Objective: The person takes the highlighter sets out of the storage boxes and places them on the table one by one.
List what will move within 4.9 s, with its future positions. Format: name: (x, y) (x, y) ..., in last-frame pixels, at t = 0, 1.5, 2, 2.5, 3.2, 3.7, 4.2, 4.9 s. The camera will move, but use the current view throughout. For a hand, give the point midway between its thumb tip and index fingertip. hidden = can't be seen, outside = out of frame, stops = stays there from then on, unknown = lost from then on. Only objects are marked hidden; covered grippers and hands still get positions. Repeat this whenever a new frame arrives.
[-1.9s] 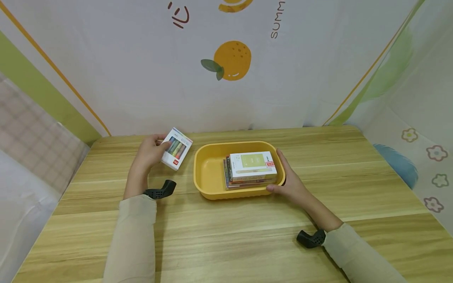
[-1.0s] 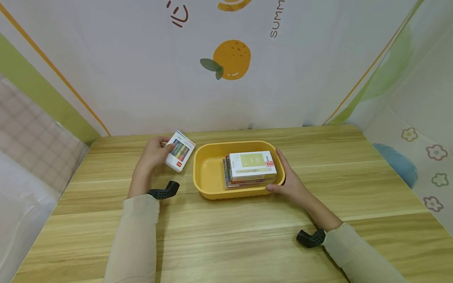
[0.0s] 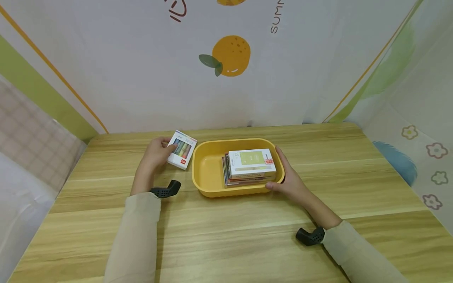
yellow plastic storage box: (239, 168) (237, 178) (238, 180) (237, 180) (237, 180) (238, 180) (238, 180) hidden
left hand: (170, 143) (172, 145) (173, 147) (173, 147) (173, 151) (174, 153) stops
right hand: (267, 164) (268, 177) stops

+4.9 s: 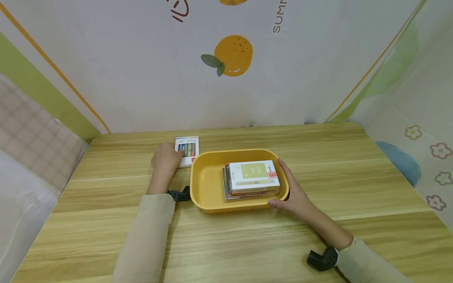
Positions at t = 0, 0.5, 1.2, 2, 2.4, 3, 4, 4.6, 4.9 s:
left hand: (175, 156) (175, 156) (175, 153) (173, 145) (175, 139) (183, 133) (206, 133) (221, 140) (227, 144)

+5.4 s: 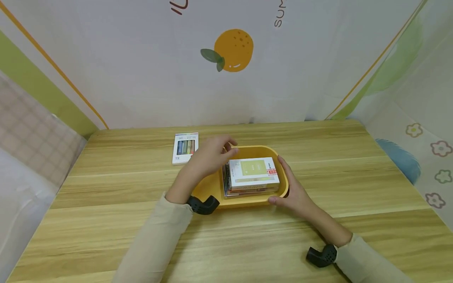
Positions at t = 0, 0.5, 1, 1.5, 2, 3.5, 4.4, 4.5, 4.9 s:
left hand: (235, 149) (238, 153) (241, 156) (242, 160) (244, 163) (246, 169) (249, 172) (249, 173) (246, 175)

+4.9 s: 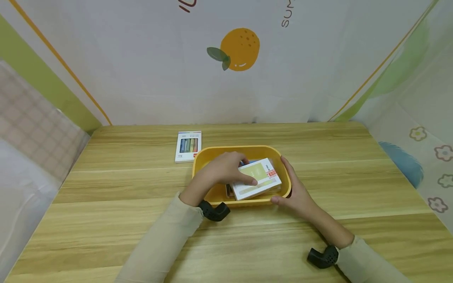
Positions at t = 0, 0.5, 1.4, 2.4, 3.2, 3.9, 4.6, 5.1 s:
white and green highlighter box: (256, 178) (257, 178) (255, 178) (254, 179) (250, 182) (247, 185) (245, 178) (244, 177)
left hand: (249, 175) (248, 180) (248, 174) (246, 173) (244, 175) (243, 180) (238, 175) (237, 175)

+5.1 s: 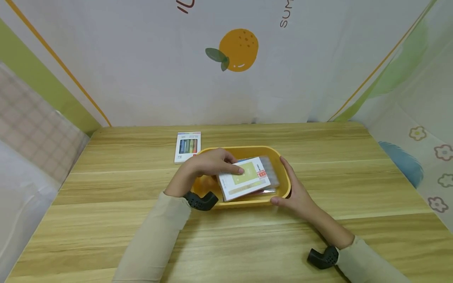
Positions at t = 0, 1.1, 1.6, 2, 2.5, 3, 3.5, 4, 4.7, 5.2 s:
white and green highlighter box: (243, 178) (243, 176) (241, 170) (237, 163) (232, 157) (224, 147) (214, 138) (208, 134) (201, 129) (191, 126)
left hand: (237, 175) (237, 168) (233, 161) (229, 156) (224, 148) (215, 140) (205, 132) (198, 128) (190, 123) (180, 120)

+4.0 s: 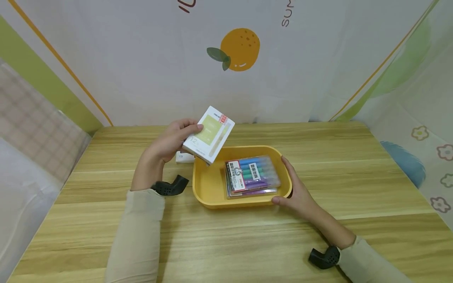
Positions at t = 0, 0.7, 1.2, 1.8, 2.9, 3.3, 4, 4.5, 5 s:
white and green highlighter box: (209, 134) (202, 128) (193, 125) (184, 124) (174, 126) (172, 127) (165, 129) (165, 133) (165, 135)
left hand: (199, 127) (191, 123) (181, 120) (172, 119) (162, 120) (160, 121) (152, 123) (152, 126) (153, 129)

